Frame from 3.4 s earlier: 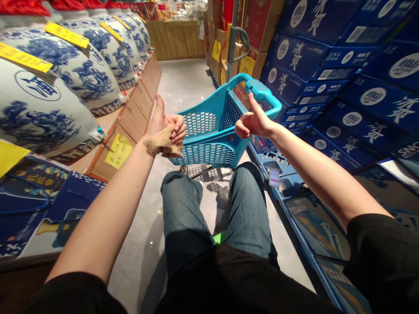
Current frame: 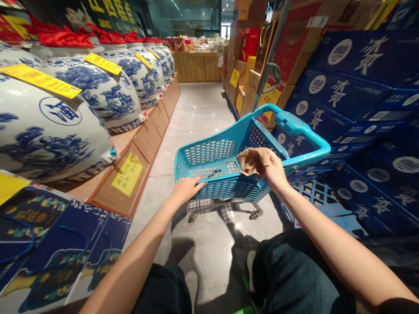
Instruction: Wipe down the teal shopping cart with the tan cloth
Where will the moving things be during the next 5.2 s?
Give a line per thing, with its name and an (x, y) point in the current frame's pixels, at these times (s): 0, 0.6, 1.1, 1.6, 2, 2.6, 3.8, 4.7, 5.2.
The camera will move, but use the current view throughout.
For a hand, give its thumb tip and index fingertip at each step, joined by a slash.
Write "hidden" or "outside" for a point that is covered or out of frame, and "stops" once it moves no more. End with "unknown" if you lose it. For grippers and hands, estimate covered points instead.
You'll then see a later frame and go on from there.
tan cloth: (253, 160) (235, 177) (237, 180) (220, 183) (249, 175) (221, 184) (266, 167) (285, 159) (256, 173)
right hand: (253, 151)/(252, 152) (231, 185)/(224, 175) (239, 183)/(230, 173) (225, 186)/(213, 177) (249, 179)/(239, 170) (225, 184)/(215, 177) (267, 172)/(259, 161) (285, 163)/(279, 152) (259, 175)/(250, 167)

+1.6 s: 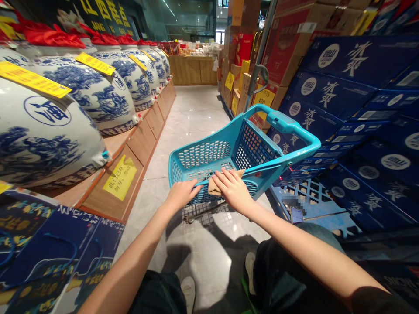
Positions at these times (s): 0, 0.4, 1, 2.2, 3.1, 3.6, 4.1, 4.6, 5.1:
tan cloth: (217, 184) (246, 175) (218, 185) (263, 167) (281, 159) (253, 173) (298, 153) (262, 168) (303, 147)
right hand: (223, 187)/(210, 178) (246, 179)/(236, 170) (222, 185)/(212, 178) (264, 172)/(255, 161) (282, 162)/(275, 152) (255, 175)/(247, 167) (296, 154)/(293, 147) (261, 173)/(255, 165) (302, 149)/(299, 142)

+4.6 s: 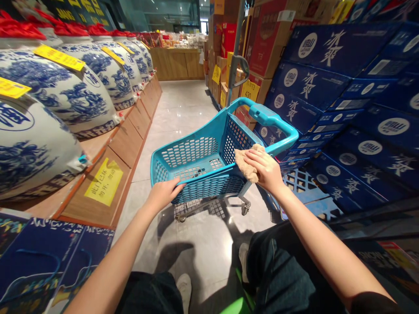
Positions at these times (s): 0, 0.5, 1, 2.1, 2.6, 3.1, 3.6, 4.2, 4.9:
tan cloth: (247, 163) (284, 139) (247, 162) (244, 160) (281, 144) (272, 149) (259, 156) (266, 152) (237, 164)
left hand: (180, 185)/(178, 188) (181, 185)/(178, 190) (181, 185)/(178, 190) (183, 184)/(180, 189) (183, 185)/(181, 189) (180, 185)/(179, 186) (176, 188)/(173, 195) (177, 189)/(172, 194) (191, 183)/(180, 192)
right hand: (245, 167)/(240, 160) (283, 142)/(280, 135) (248, 168)/(240, 159) (247, 166)/(238, 160) (278, 148)/(276, 140) (272, 151)/(268, 143) (257, 156)/(254, 151) (265, 153)/(261, 148) (237, 170)/(230, 160)

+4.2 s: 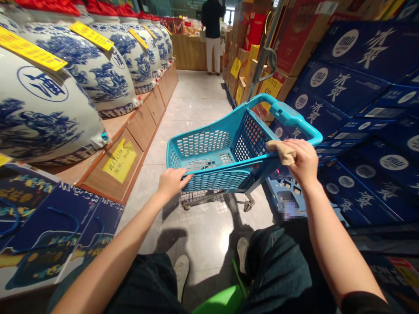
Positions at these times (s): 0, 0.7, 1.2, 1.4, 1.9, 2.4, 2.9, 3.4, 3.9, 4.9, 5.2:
teal shopping cart: (223, 154) (226, 152) (227, 154) (226, 152) (224, 153) (224, 152) (224, 152) (223, 152) (226, 152) (235, 149) (234, 148)
tan cloth: (283, 151) (250, 159) (257, 161) (231, 168) (276, 154) (247, 163) (308, 140) (244, 165) (227, 170) (198, 176) (214, 173)
left hand: (188, 175)/(183, 179) (202, 171)/(190, 178) (202, 173)/(196, 177) (201, 173)/(197, 176) (199, 173)/(191, 179) (198, 172)/(192, 177) (198, 172)/(190, 179) (195, 171)/(188, 179) (199, 173)/(193, 175) (196, 173)/(196, 175) (203, 172)/(198, 174)
right hand: (281, 152)/(278, 146) (250, 165)/(244, 154) (256, 163)/(251, 154) (235, 174)/(225, 162) (274, 157)/(272, 153) (250, 167)/(242, 161) (308, 148)/(308, 149) (248, 167)/(238, 158) (228, 172)/(222, 161) (202, 179)/(196, 168) (217, 178)/(210, 165)

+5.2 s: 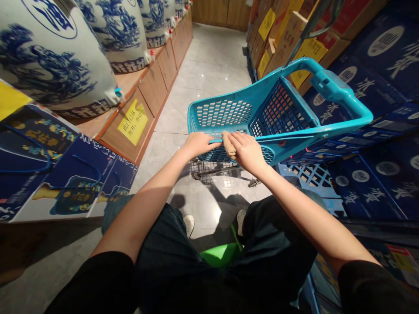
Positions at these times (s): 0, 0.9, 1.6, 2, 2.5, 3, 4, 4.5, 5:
tan cloth: (229, 145) (242, 139) (230, 143) (237, 145) (249, 141) (228, 145) (249, 140) (238, 145) (258, 138)
left hand: (218, 143)/(211, 145) (221, 143)/(211, 146) (219, 144)/(213, 146) (221, 144)/(213, 147) (221, 145)/(212, 147) (218, 144)/(211, 146) (218, 144)/(211, 145) (221, 145)/(214, 148) (233, 156)/(228, 150)
right hand: (232, 150)/(227, 136) (245, 148)/(239, 140) (236, 150)/(226, 140) (241, 150)/(234, 135) (255, 150)/(245, 138) (232, 153)/(223, 138) (251, 146)/(245, 135) (241, 149)/(231, 135) (256, 146)/(245, 134)

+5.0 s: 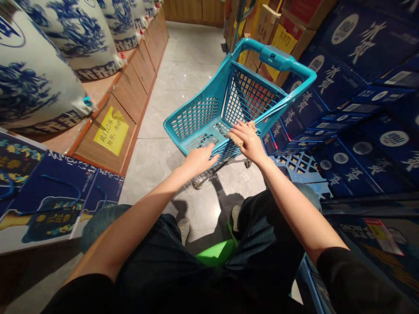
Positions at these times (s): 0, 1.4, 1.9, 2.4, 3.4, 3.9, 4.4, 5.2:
teal shopping cart: (229, 118) (220, 112) (216, 115) (209, 113) stops
tan cloth: (240, 134) (234, 151) (239, 144) (232, 146) (232, 145) (249, 121) (238, 136) (233, 150)
left hand: (216, 156)/(211, 150) (199, 157)/(198, 148) (205, 158)/(199, 154) (204, 158)/(192, 160) (204, 159)/(193, 161) (204, 158)/(194, 160) (205, 160)/(196, 160) (208, 160)/(198, 160)
right hand: (239, 142)/(226, 132) (235, 167)/(224, 149) (241, 162)/(231, 146) (241, 154)/(228, 143) (240, 152)/(228, 140) (263, 117)/(255, 114) (236, 157)/(227, 143) (231, 169)/(218, 153)

